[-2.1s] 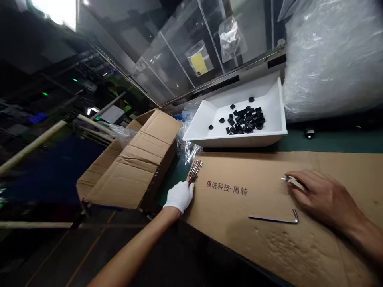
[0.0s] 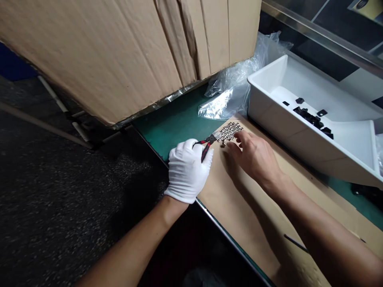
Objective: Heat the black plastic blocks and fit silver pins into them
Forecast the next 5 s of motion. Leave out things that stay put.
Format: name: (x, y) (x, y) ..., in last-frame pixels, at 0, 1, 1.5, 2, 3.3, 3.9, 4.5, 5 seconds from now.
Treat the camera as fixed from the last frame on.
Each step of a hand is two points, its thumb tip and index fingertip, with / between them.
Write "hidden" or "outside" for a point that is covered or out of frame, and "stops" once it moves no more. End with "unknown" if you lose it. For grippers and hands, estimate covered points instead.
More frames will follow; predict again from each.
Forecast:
red and black pliers: (206, 145) hidden hidden (347, 264) hidden (348, 227) (321, 232) (332, 234)
black plastic block: hidden hidden hidden outside hidden (358, 210) (333, 221) (341, 222)
right hand: (233, 145)/(234, 143) (351, 233)/(343, 222) (373, 182)/(378, 179) outside outside outside outside outside

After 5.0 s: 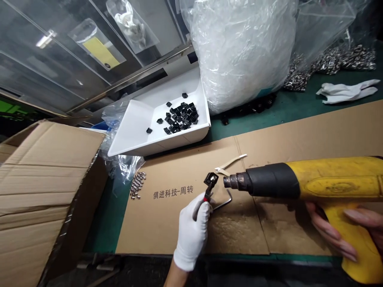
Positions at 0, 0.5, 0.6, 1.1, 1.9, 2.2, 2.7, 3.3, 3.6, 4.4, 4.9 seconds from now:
red and black pliers: (205, 198) (209, 196) (209, 197) (211, 197) stops
black plastic block: (211, 179) (217, 179) (218, 179) (220, 180) stops
yellow heat gun: (326, 185) (321, 185) (321, 185) (315, 191) (317, 191) (316, 191) (312, 190) (312, 190) (311, 191) (308, 192) (305, 193)
left hand: (206, 203)/(210, 195) (206, 198)/(216, 199) (207, 198)/(217, 199) (209, 199)/(219, 202) (209, 199)/(219, 205) stops
right hand: (341, 206)/(314, 211) (342, 200)/(314, 208) (343, 200)/(314, 208) (345, 209)/(314, 208) (343, 210)/(312, 209) (345, 207)/(314, 209) (348, 206)/(316, 210) (348, 205)/(316, 209) (349, 207)/(317, 210) stops

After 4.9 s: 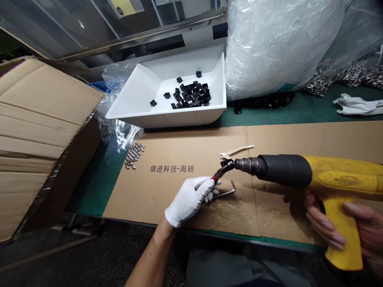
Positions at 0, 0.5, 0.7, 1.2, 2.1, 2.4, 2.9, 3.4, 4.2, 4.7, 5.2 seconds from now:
red and black pliers: (215, 179) (214, 179) (217, 180) (217, 180) (217, 181) (217, 181) (218, 180) (220, 179) (223, 180) (223, 181) (213, 183)
left hand: (215, 180)/(220, 187) (215, 180)/(220, 188) (216, 181)/(222, 190) (217, 180)/(224, 188) (217, 181)/(224, 188) (217, 181)/(225, 188) (217, 180)/(224, 187) (219, 180)/(227, 187) (222, 185)/(228, 184) (224, 186)/(229, 183) (207, 178)/(222, 196)

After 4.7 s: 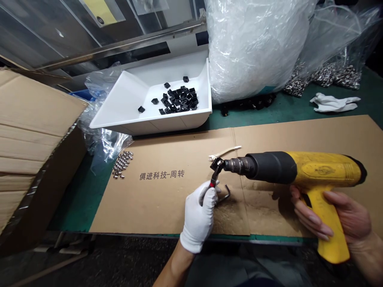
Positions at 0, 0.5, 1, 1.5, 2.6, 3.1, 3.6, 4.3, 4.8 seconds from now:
red and black pliers: (212, 183) (202, 187) (202, 191) (203, 191) (198, 204) (197, 210) (209, 179) (215, 184) (216, 185)
black plastic block: (217, 165) (213, 173) (216, 182) (217, 182) (214, 202) (215, 212) (212, 161) (213, 165) (214, 165)
yellow heat gun: (309, 175) (314, 175) (308, 177) (307, 178) (308, 184) (307, 186) (321, 169) (313, 172) (314, 172)
left hand: (212, 189)/(218, 185) (195, 182)/(212, 199) (195, 185)/(210, 208) (196, 185)/(210, 207) (194, 195)/(205, 224) (190, 200)/(200, 226) (208, 187)/(212, 187) (221, 187)/(211, 176) (224, 185)/(213, 177)
right hand: (320, 193)/(297, 197) (321, 194)/(297, 197) (320, 196)/(295, 203) (320, 196)/(295, 203) (321, 202)/(296, 210) (320, 203)/(298, 214) (328, 192)/(305, 195) (317, 192)/(298, 198) (315, 191)/(298, 198)

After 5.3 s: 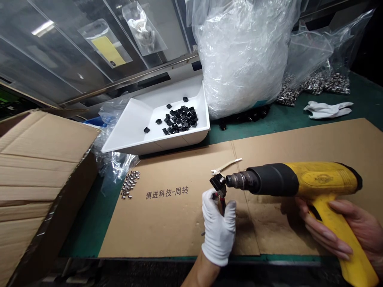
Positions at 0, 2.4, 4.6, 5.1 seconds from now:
red and black pliers: (220, 203) (180, 230) (200, 228) (199, 230)
black plastic block: (218, 182) (176, 205) (202, 205) (203, 207)
yellow heat gun: (311, 184) (372, 149) hidden hidden
metal hex key: (227, 215) (227, 215) (251, 198) (247, 201)
left hand: (228, 201)/(218, 193) (174, 235)/(193, 226) (194, 232)/(209, 231) unknown
right hand: (326, 204)/(307, 212) (278, 185)/(272, 166) (245, 205)/(250, 193) unknown

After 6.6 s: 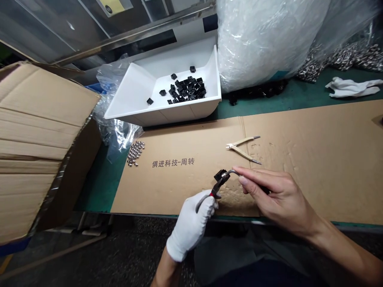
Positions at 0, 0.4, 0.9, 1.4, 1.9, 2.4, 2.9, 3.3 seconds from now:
red and black pliers: (214, 191) (219, 210) (223, 219) (224, 220) (226, 221) stops
black plastic block: (221, 175) (225, 191) (227, 201) (227, 201) (228, 202) (228, 203) (235, 203) (235, 203)
metal hex key: (236, 173) (239, 188) (236, 198) (234, 202) (232, 207) (233, 209) (238, 207) (242, 204)
left hand: (214, 196)/(220, 203) (217, 211)/(228, 223) (221, 219)/(235, 237) (222, 219)/(236, 239) (223, 222)/(235, 238) (222, 222)/(236, 237) (230, 228)/(239, 237) (229, 226)/(235, 234)
right hand: (243, 182)/(232, 169) (243, 196)/(229, 184) (239, 203)/(229, 191) (239, 216)/(229, 195) (237, 220)/(229, 200) (235, 224)/(229, 206) (244, 222)/(233, 199) (245, 215)/(237, 197)

